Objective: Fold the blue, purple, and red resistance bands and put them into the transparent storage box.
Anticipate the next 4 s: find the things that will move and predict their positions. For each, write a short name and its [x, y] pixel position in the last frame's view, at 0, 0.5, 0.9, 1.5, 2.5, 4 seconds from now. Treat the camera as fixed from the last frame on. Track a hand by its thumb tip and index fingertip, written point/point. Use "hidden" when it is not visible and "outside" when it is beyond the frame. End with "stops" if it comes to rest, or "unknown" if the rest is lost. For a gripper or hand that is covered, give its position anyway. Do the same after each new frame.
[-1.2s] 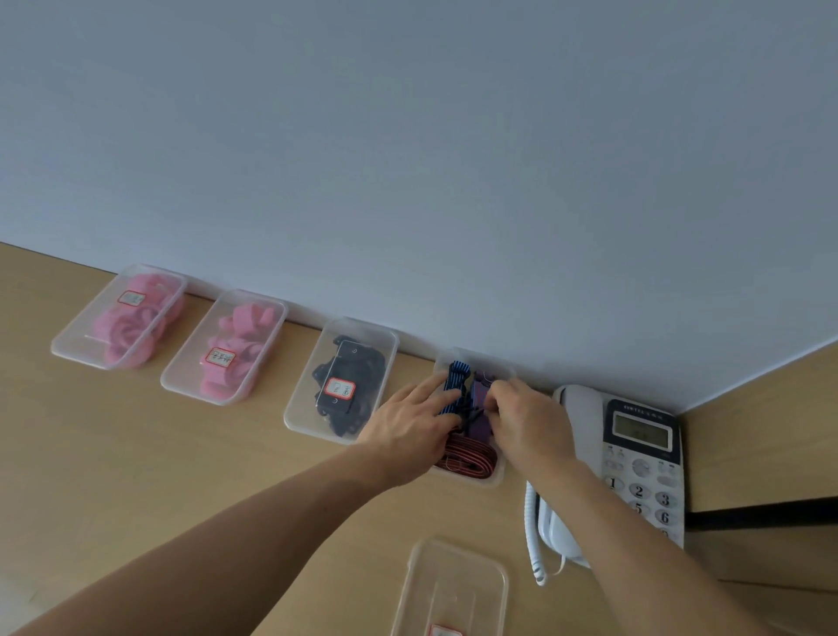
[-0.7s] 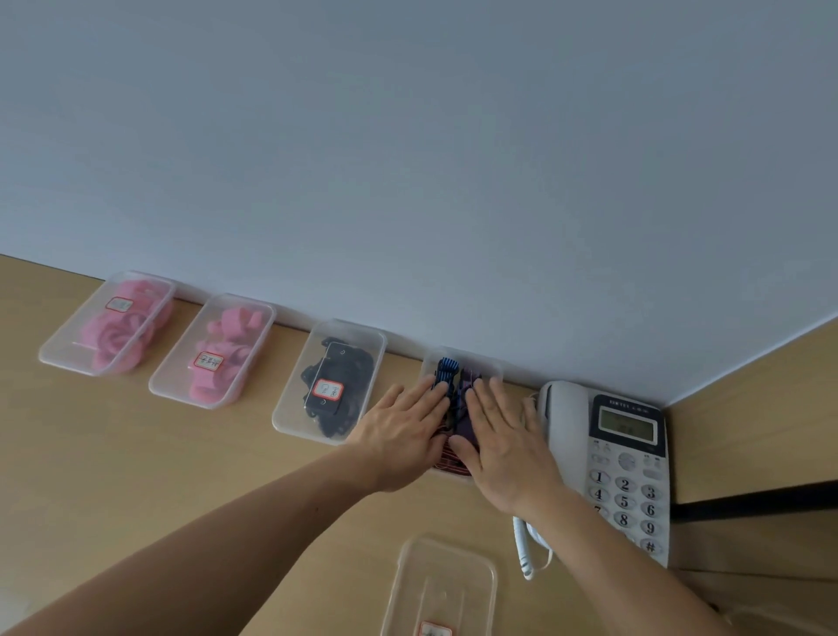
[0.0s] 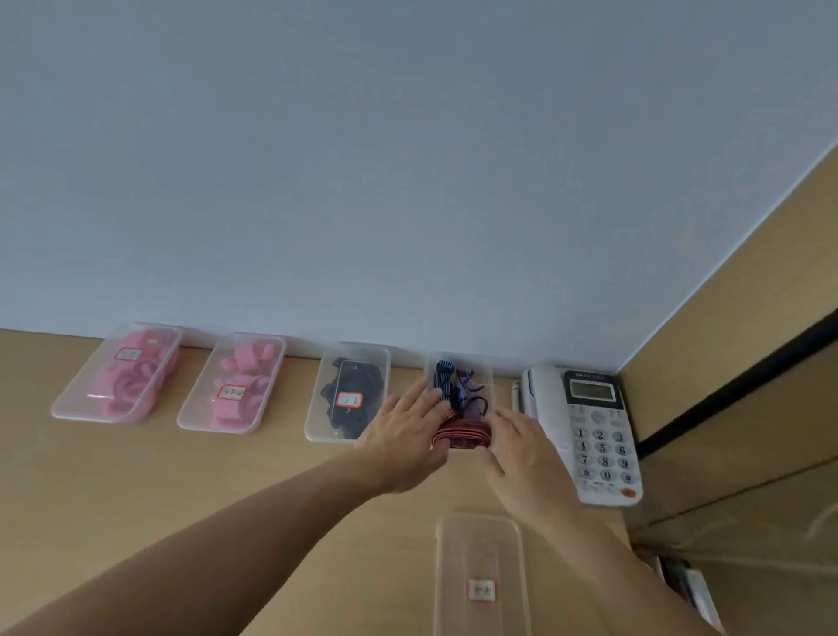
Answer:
transparent plastic lid with label: [481, 584] [478, 590] [480, 596] [472, 556] [455, 409] [458, 420]
left hand: [448, 434]/[447, 393] [413, 547]/[423, 497] [407, 551]/[413, 504] [403, 516]/[400, 503] [422, 388]/[426, 404] [482, 406]/[460, 363]
right hand: [478, 444]/[486, 410] [426, 598]/[514, 539] [424, 614]/[538, 559] [460, 543]/[491, 530] [469, 375]/[487, 378] [492, 359]/[488, 378]

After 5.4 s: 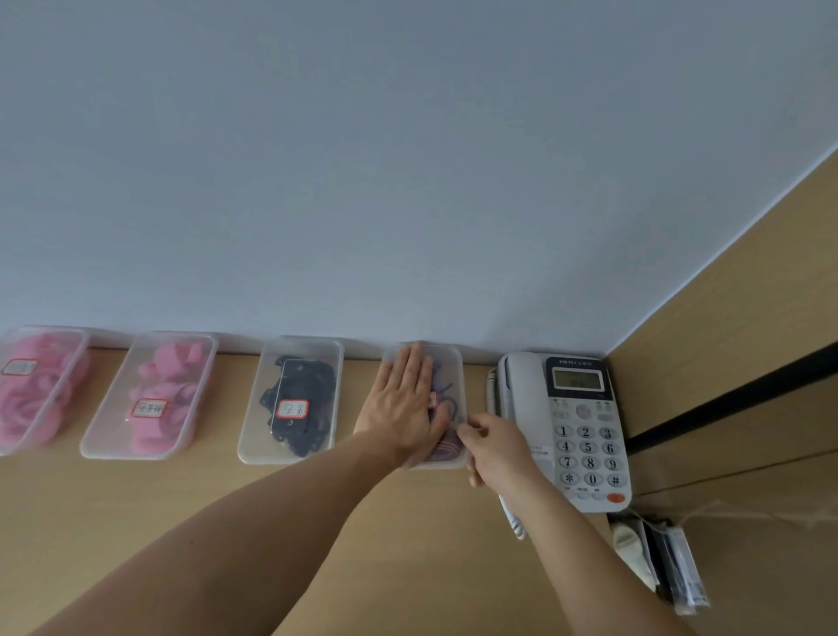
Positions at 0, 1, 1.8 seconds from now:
right hand: [460, 426]/[455, 436] [443, 456]/[455, 455] [465, 374]/[460, 398]

